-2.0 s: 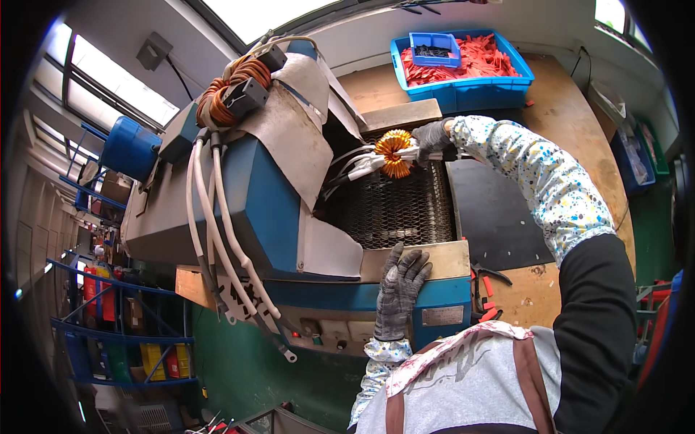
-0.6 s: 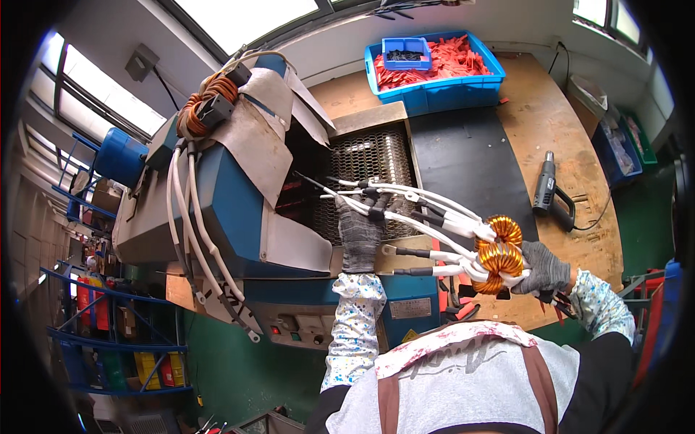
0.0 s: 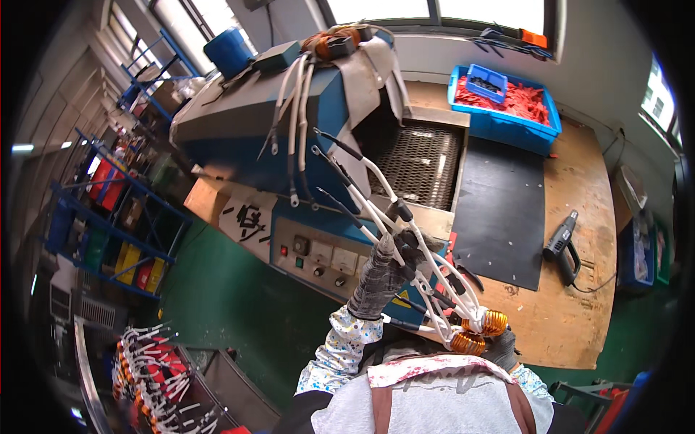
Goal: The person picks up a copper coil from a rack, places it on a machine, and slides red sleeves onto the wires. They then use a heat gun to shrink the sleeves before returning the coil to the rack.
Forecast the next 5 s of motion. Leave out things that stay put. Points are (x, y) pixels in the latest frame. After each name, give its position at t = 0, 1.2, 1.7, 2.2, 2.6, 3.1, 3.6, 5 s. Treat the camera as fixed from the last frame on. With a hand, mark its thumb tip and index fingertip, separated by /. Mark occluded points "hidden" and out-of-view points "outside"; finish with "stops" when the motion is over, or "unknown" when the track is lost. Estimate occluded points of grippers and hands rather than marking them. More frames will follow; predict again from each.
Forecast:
pair of copper coils with white wires: (478, 332) outside outside outside outside outside outside outside
right hand: (494, 327)/(479, 314) outside outside outside outside outside (169, 431)/(164, 428) outside

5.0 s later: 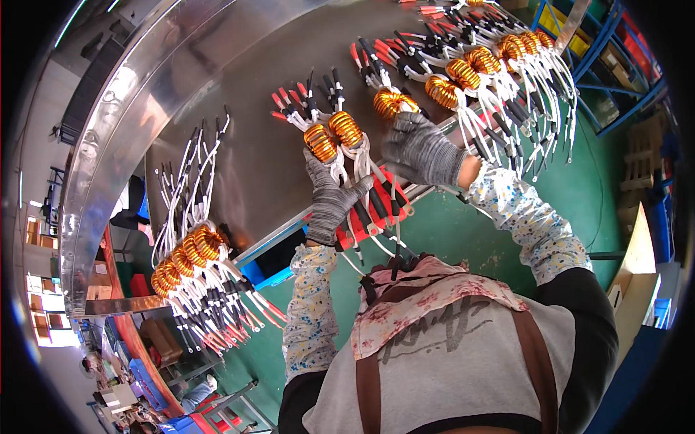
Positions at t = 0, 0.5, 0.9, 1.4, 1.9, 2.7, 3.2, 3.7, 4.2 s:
pair of copper coils with white wires: (332, 136) (332, 135) (326, 141) (316, 153) (412, 220) (581, 287) (613, 249) (636, 227) (639, 210)
left hand: (369, 184)/(310, 149) (366, 185)/(309, 141) (349, 193)/(300, 143) (340, 206)/(289, 157) (387, 248)/(378, 198) (536, 263)/(536, 279) (599, 256)/(599, 245) (610, 229)/(618, 219) (629, 199)/(632, 200)
right hand: (389, 169)/(400, 160) (391, 189)/(398, 178) (373, 155)/(371, 145) (310, 114)/(309, 119) (463, 175)/(424, 133) (621, 287)/(623, 282) (635, 252)/(635, 257) (652, 233)/(653, 232) (646, 222)/(644, 230)

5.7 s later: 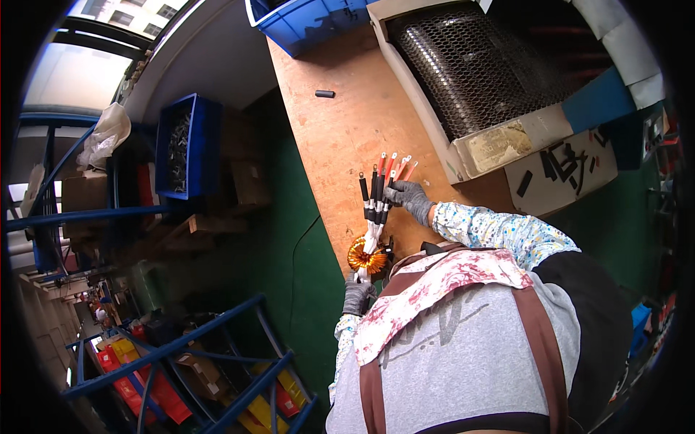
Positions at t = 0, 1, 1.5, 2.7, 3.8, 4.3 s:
pair of copper coils with white wires: (368, 256) (353, 249) (412, 71) (503, 39) stops
left hand: (372, 286)/(367, 274) (358, 284)/(332, 256) (363, 123)/(362, 56) (411, 218)/(411, 196) (390, 233)/(393, 215) (466, 236)/(478, 220)
right hand: (385, 191)/(382, 192) (363, 211)/(356, 207) (487, 57)/(464, 47) (474, 81)/(467, 70) (387, 87)/(406, 85) (541, 201)/(530, 187)

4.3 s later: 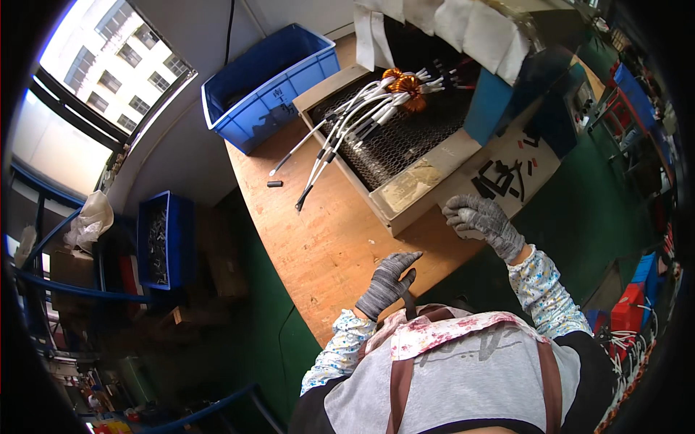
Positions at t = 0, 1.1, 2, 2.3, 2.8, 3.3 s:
left hand: (413, 271)/(418, 253) (637, 258)/(641, 259) (645, 349)/(642, 352) unknown
right hand: (463, 211)/(451, 205) (638, 296)/(638, 296) unknown

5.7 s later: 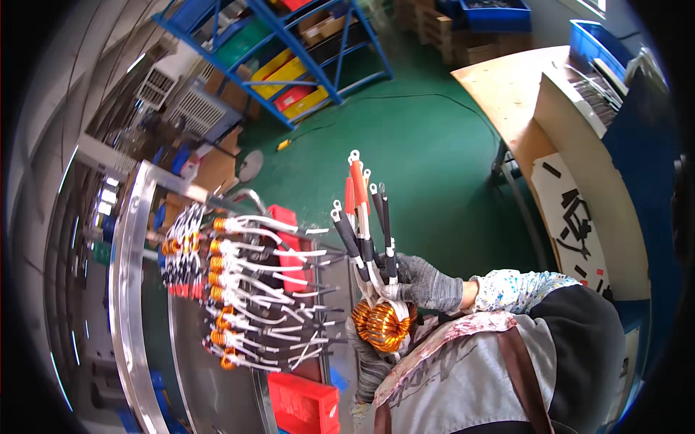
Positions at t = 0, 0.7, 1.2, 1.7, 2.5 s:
pair of copper coils with white wires: (382, 323) (416, 133) (456, 100) stops
left hand: (343, 319)/(368, 294) (403, 125)/(415, 124) (446, 112)/(447, 85) (442, 110)/(447, 100) (439, 110)/(444, 106)
right hand: (382, 294)/(368, 263) (429, 109)/(432, 101) (470, 87)/(474, 91) (476, 94)/(476, 96) (504, 91)/(503, 91)

